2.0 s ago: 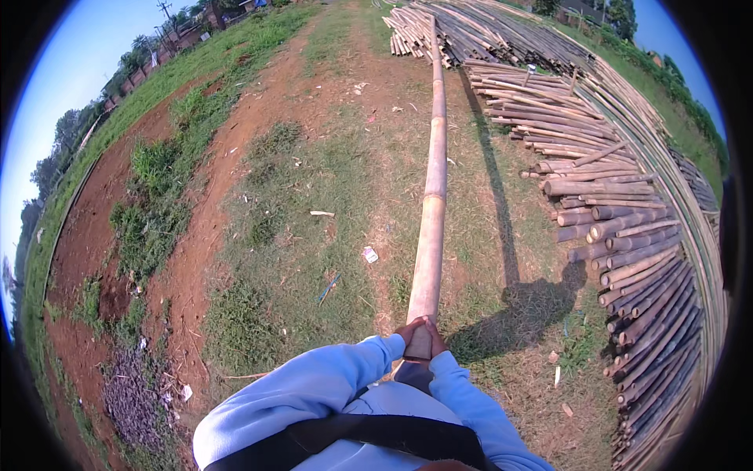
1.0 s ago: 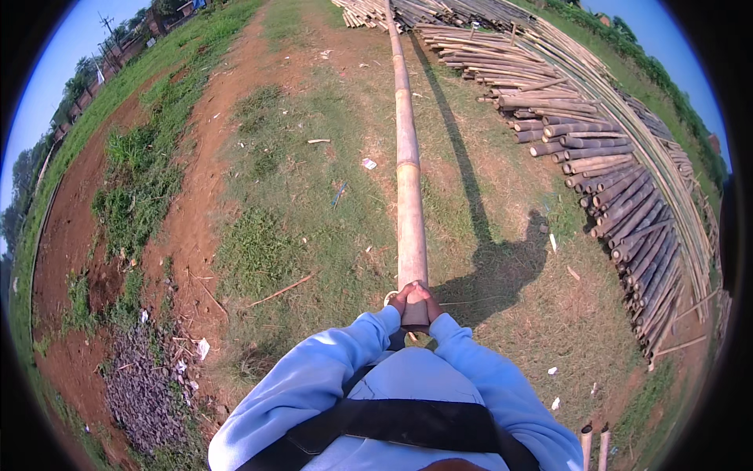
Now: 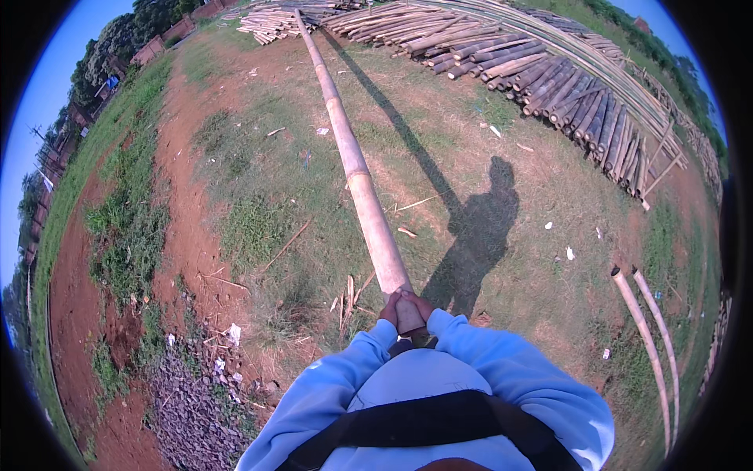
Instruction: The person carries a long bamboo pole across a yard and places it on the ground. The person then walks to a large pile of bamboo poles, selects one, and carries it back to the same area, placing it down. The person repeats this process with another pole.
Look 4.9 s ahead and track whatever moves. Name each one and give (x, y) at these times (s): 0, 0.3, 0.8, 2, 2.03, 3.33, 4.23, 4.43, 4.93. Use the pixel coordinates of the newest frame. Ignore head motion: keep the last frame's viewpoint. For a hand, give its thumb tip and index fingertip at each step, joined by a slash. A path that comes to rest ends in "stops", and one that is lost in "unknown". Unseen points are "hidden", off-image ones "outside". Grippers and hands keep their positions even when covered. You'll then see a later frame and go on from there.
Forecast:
long pale bamboo pole: (334, 108) (349, 125) (387, 195) (510, 380) (512, 388) (631, 468) (673, 402) (677, 392) (682, 402)
left hand: (396, 290)/(406, 296) (412, 315)/(421, 320) (450, 387)/(456, 385) outside/(500, 470) outside outside (634, 452)/(630, 449) (641, 447)/(633, 448) (652, 447)/(645, 447)
right hand: (405, 292)/(395, 299) (421, 318)/(408, 324) (461, 392)/(449, 390) outside outside outside (642, 451)/(632, 456) (649, 445)/(639, 451) (652, 445)/(645, 448)

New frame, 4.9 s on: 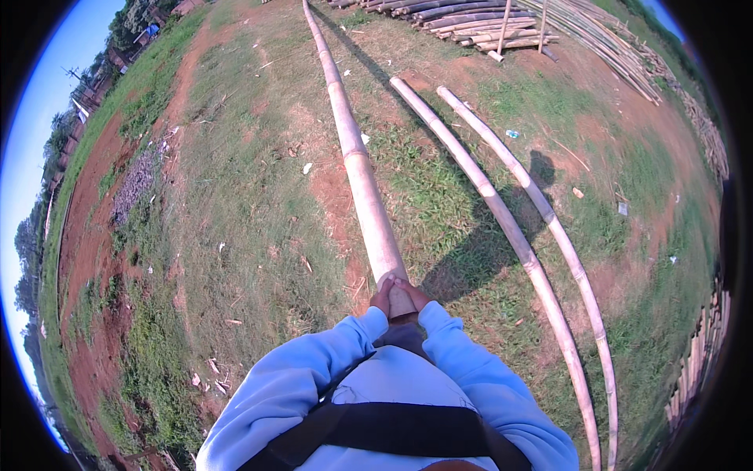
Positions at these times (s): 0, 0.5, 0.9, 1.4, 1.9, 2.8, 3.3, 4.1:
long pale bamboo pole: (338, 94) (353, 161) (435, 234) (504, 343) (549, 462) outside outside hidden
left hand: (390, 276)/(397, 290) (411, 341)/(421, 339) (465, 391)/(467, 386) (500, 439)/(504, 428) outside outside outside outside
right hand: (399, 281)/(391, 288) (424, 350)/(407, 353) (478, 399)/(458, 400) (511, 446)/(494, 441) outside outside outside outside

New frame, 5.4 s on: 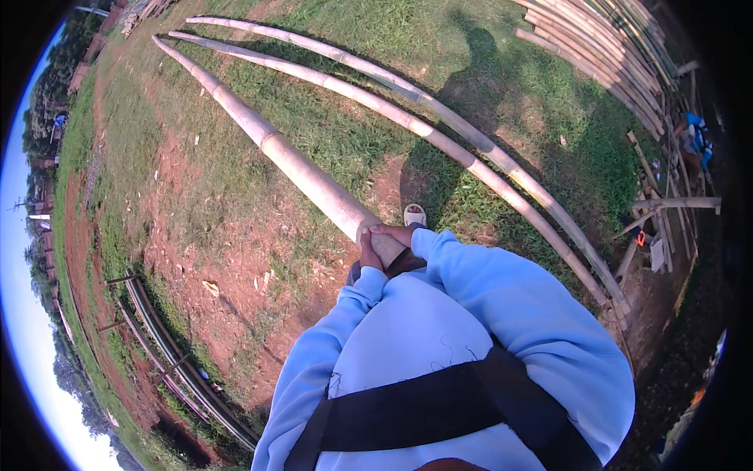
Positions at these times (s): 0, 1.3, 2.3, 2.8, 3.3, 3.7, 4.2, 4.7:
long pale bamboo pole: (227, 100) (442, 193) (574, 305) (590, 280) (361, 120) stops
left hand: (360, 229)/(380, 228) (529, 300)/(530, 294) (576, 348)/(575, 337) (605, 332)/(602, 329) (583, 339)/(570, 330) (514, 385)/(500, 382) (540, 378)/(532, 377) (530, 380)/(525, 379)
right hand: (372, 220)/(369, 235) (547, 301)/(531, 308) (585, 350)/(573, 352) (612, 331)/(605, 335) (623, 314)/(619, 311) (583, 363)/(583, 358) (601, 334)/(600, 330) (590, 346)/(589, 342)

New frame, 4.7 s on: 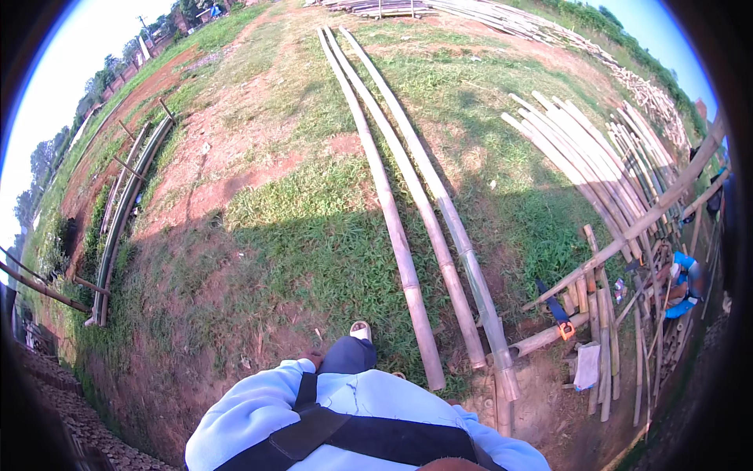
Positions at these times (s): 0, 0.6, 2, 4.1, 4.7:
left hand: (323, 359)/(319, 356) (306, 340)/(306, 342) (273, 220)/(273, 227) (246, 93)/(248, 95) (251, 81)/(251, 84)
right hand: (434, 411)/(437, 407) (433, 330)/(437, 331) (351, 161)/(352, 164) (300, 88)/(304, 90) (291, 53)/(292, 54)

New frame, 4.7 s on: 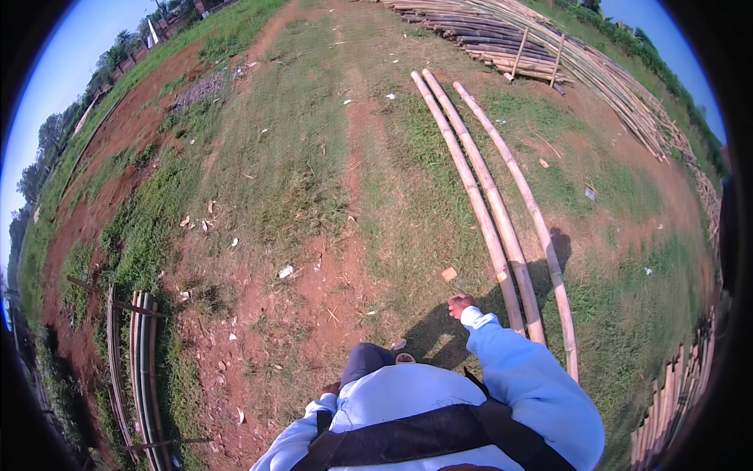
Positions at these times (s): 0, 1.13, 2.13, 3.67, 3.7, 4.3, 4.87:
left hand: (340, 386)/(338, 382) (326, 192)/(324, 195) (334, 80)/(334, 83) (334, 48)/(335, 51) (334, 50)/(334, 53) (335, 36)/(335, 37) (334, 28)/(335, 31)
right hand: (449, 304)/(448, 305) (414, 156)/(415, 159) (399, 119)/(402, 121) (378, 40)/(379, 41) (377, 35)/(377, 36) (372, 32)/(373, 34) (367, 22)/(368, 23)

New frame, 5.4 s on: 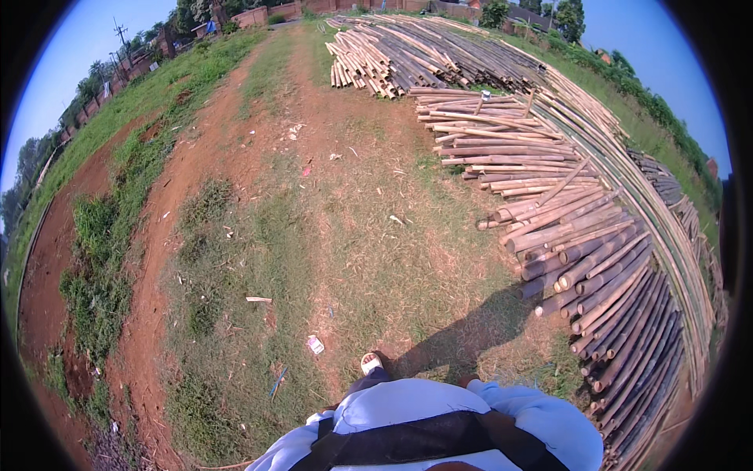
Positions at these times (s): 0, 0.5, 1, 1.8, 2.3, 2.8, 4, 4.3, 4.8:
left hand: (337, 408)/(334, 405) (321, 276)/(321, 280) (317, 284)/(315, 286) (331, 147)/(334, 149) (324, 150)/(322, 153) (350, 105)/(351, 108) (373, 88)/(373, 90) (380, 90)/(379, 92) (393, 86)/(393, 88)
right hand: (456, 391)/(458, 387) (431, 324)/(434, 324) (403, 195)/(402, 196) (401, 190)/(403, 193) (403, 117)/(403, 118) (403, 137)/(406, 140) (420, 93)/(419, 94) (418, 101)/(416, 102) (434, 84)/(436, 86)

